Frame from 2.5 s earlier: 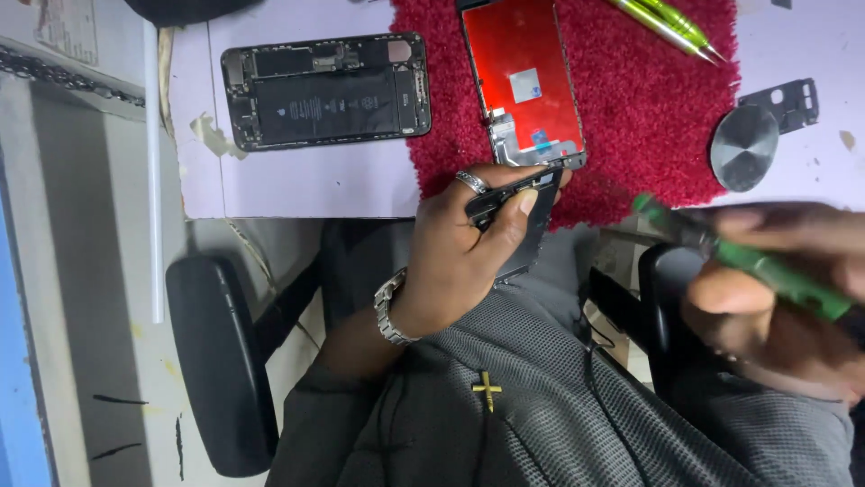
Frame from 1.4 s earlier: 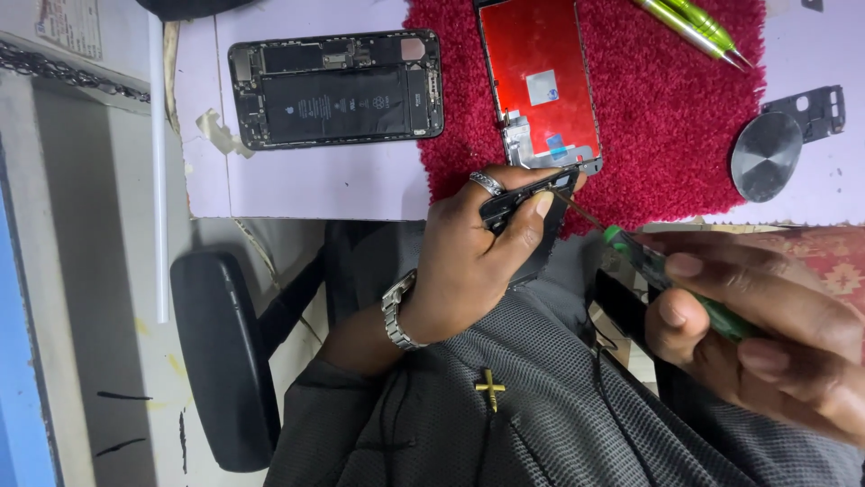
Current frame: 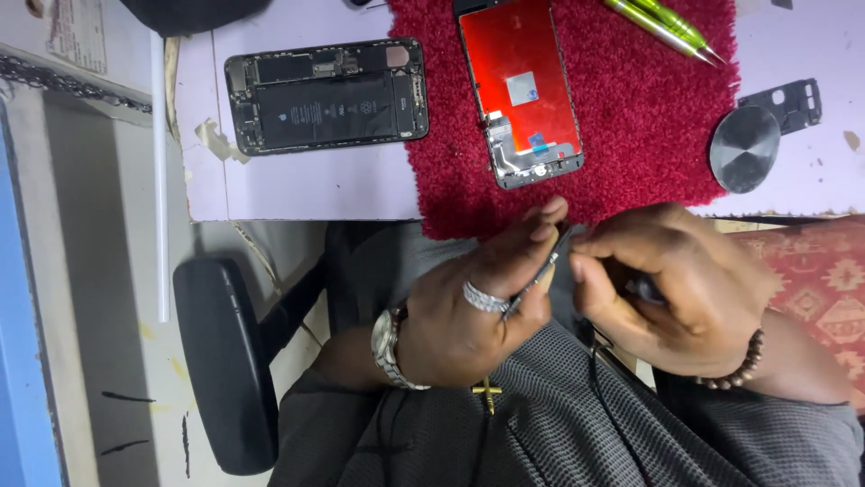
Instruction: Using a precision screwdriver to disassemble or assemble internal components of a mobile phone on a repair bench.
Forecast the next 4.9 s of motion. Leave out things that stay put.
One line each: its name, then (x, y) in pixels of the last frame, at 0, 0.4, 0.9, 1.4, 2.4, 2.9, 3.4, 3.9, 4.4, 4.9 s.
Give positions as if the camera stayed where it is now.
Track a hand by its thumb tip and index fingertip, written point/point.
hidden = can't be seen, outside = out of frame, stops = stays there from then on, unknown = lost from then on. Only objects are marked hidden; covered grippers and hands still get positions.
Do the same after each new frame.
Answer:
black phone display assembly with metal backplate: (541, 268) (568, 274) (583, 278) (535, 274) (497, 251) (495, 251) (481, 256) (471, 259) (475, 257) (488, 240)
green and black precision screwdriver: (643, 287) (660, 319) (675, 273) (688, 231) (642, 183) (641, 185) (650, 223) (613, 180) (619, 195) (632, 214)
left hand: (547, 271)/(551, 227) (569, 276)/(568, 251) (582, 291)/(584, 265) (538, 258)/(543, 228) (499, 236)/(512, 207) (498, 229)/(509, 205) (481, 217)/(493, 201) (468, 207)/(476, 192) (474, 208)/(477, 191) (496, 216)/(501, 188)
right hand: (570, 261)/(588, 239) (585, 292)/(599, 271) (598, 310)/(608, 286) (630, 240)/(642, 237) (733, 150)/(655, 169) (735, 157)/(662, 167) (622, 202)/(664, 203) (682, 174)/(706, 152) (704, 203)/(716, 180) (765, 222)/(694, 205)

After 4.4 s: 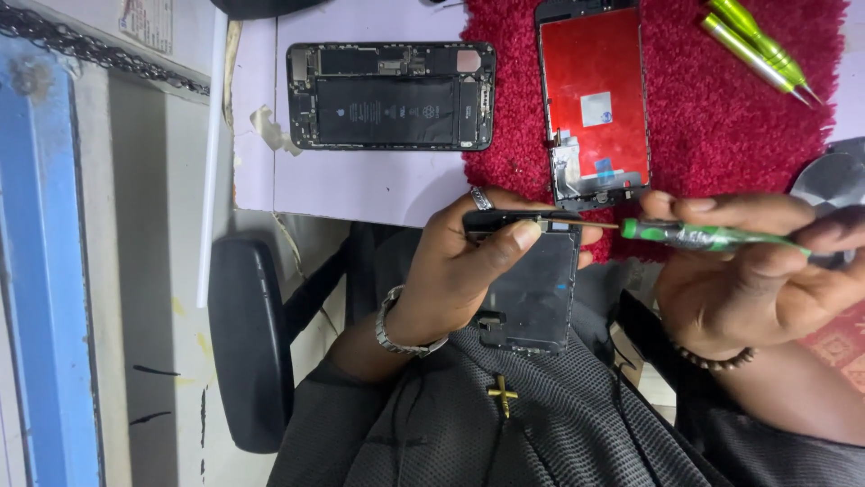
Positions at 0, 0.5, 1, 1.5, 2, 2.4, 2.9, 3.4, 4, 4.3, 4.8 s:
black phone display assembly with metal backplate: (527, 280) (544, 265) (563, 277) (598, 307) (598, 319) (606, 321) (575, 293) (592, 256) (570, 290) (550, 304) (488, 289)
green and black precision screwdriver: (692, 235) (703, 257) (657, 310) (676, 360) (678, 356) (681, 372) (660, 307) (687, 230) (618, 268) (599, 290) (712, 127)
left hand: (533, 230)/(536, 210) (556, 241)/(566, 212) (571, 274)/(580, 243) (593, 309)/(601, 284) (594, 312)/(611, 294) (598, 314)/(620, 300) (601, 300)/(599, 267) (616, 227)/(609, 199) (591, 266)/(581, 244) (575, 312)/(547, 307) (492, 245)/(501, 225)
right hand: (793, 261)/(808, 237) (864, 293)/(774, 257) (602, 288)/(602, 276) (620, 313)/(629, 314) (624, 321)/(640, 319) (637, 354)/(645, 339) (619, 311)/(637, 285) (652, 246)/(646, 213) (611, 274)/(620, 241) (590, 290)/(596, 266) (694, 137)/(688, 121)

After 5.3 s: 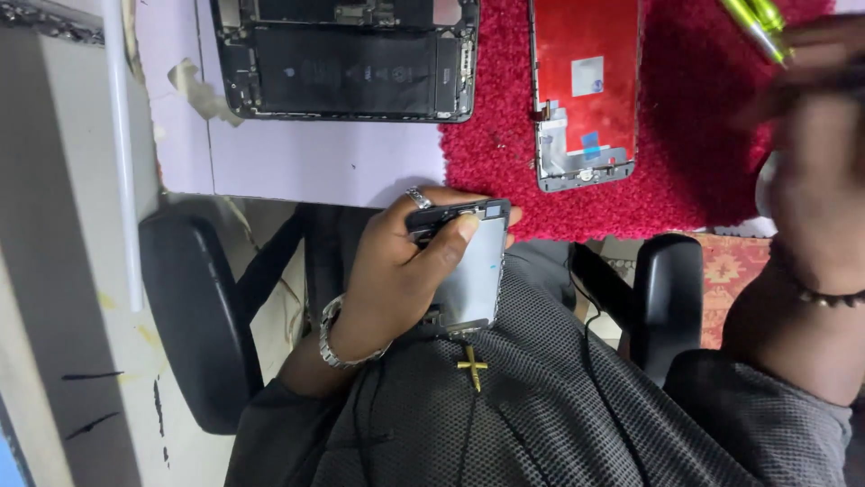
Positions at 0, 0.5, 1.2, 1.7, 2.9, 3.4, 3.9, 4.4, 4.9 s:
green and black precision screwdriver: (804, 81) (716, 39) (646, 74) (636, 73) (633, 75) (659, 111) (630, 134) (624, 134) (648, 183)
right hand: (827, 78)/(760, 119) (735, 82)/(696, 49) (658, 63)/(638, 56) (651, 64)/(625, 43) (645, 65)/(626, 51) (693, 95)/(666, 87) (642, 131)/(633, 124) (636, 133)/(628, 118) (627, 198)/(629, 160)

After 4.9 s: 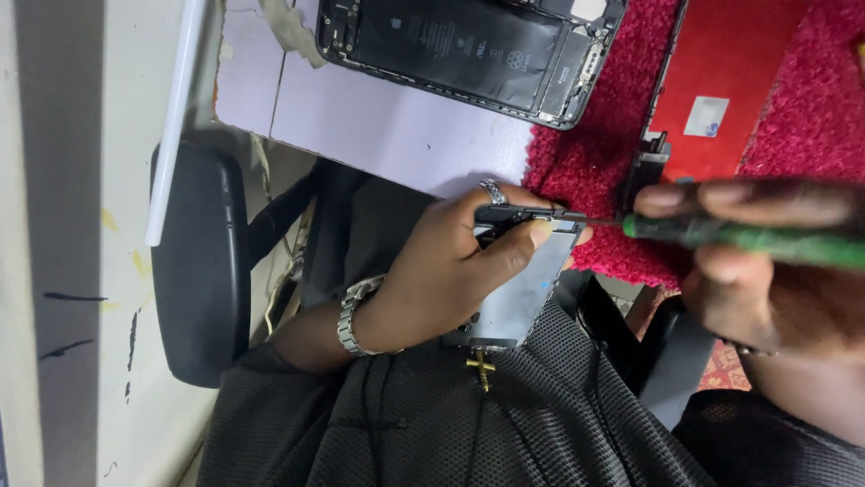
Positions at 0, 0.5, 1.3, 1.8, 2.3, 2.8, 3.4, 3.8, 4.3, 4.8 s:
black phone display assembly with metal backplate: (522, 279) (522, 281) (521, 282) (521, 281) (517, 286) (507, 294) stops
green and black precision screwdriver: (743, 237) (732, 270) (732, 269) (733, 266) (701, 315) (599, 284) (617, 259) (605, 261) (618, 268) (619, 258)
left hand: (532, 231)/(543, 212) (537, 223)/(541, 204) (538, 220)/(540, 210) (536, 221)/(541, 205) (544, 219)/(550, 202) (542, 219)/(562, 205) stops
right hand: (715, 247)/(727, 207) (745, 314)/(695, 225) (688, 285)/(697, 213) (686, 266)/(696, 208) (840, 402)/(671, 268) (587, 354)/(621, 280) (565, 307)/(719, 343) (639, 269)/(693, 314) (564, 298)/(672, 286) (564, 291)/(709, 324)

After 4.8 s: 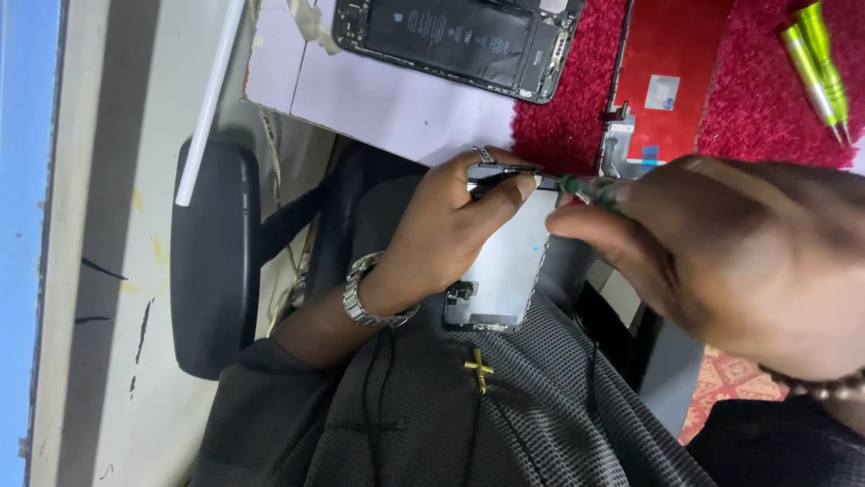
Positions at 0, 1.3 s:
green and black precision screwdriver: (595, 193) outside
right hand: (549, 227)/(677, 246) outside

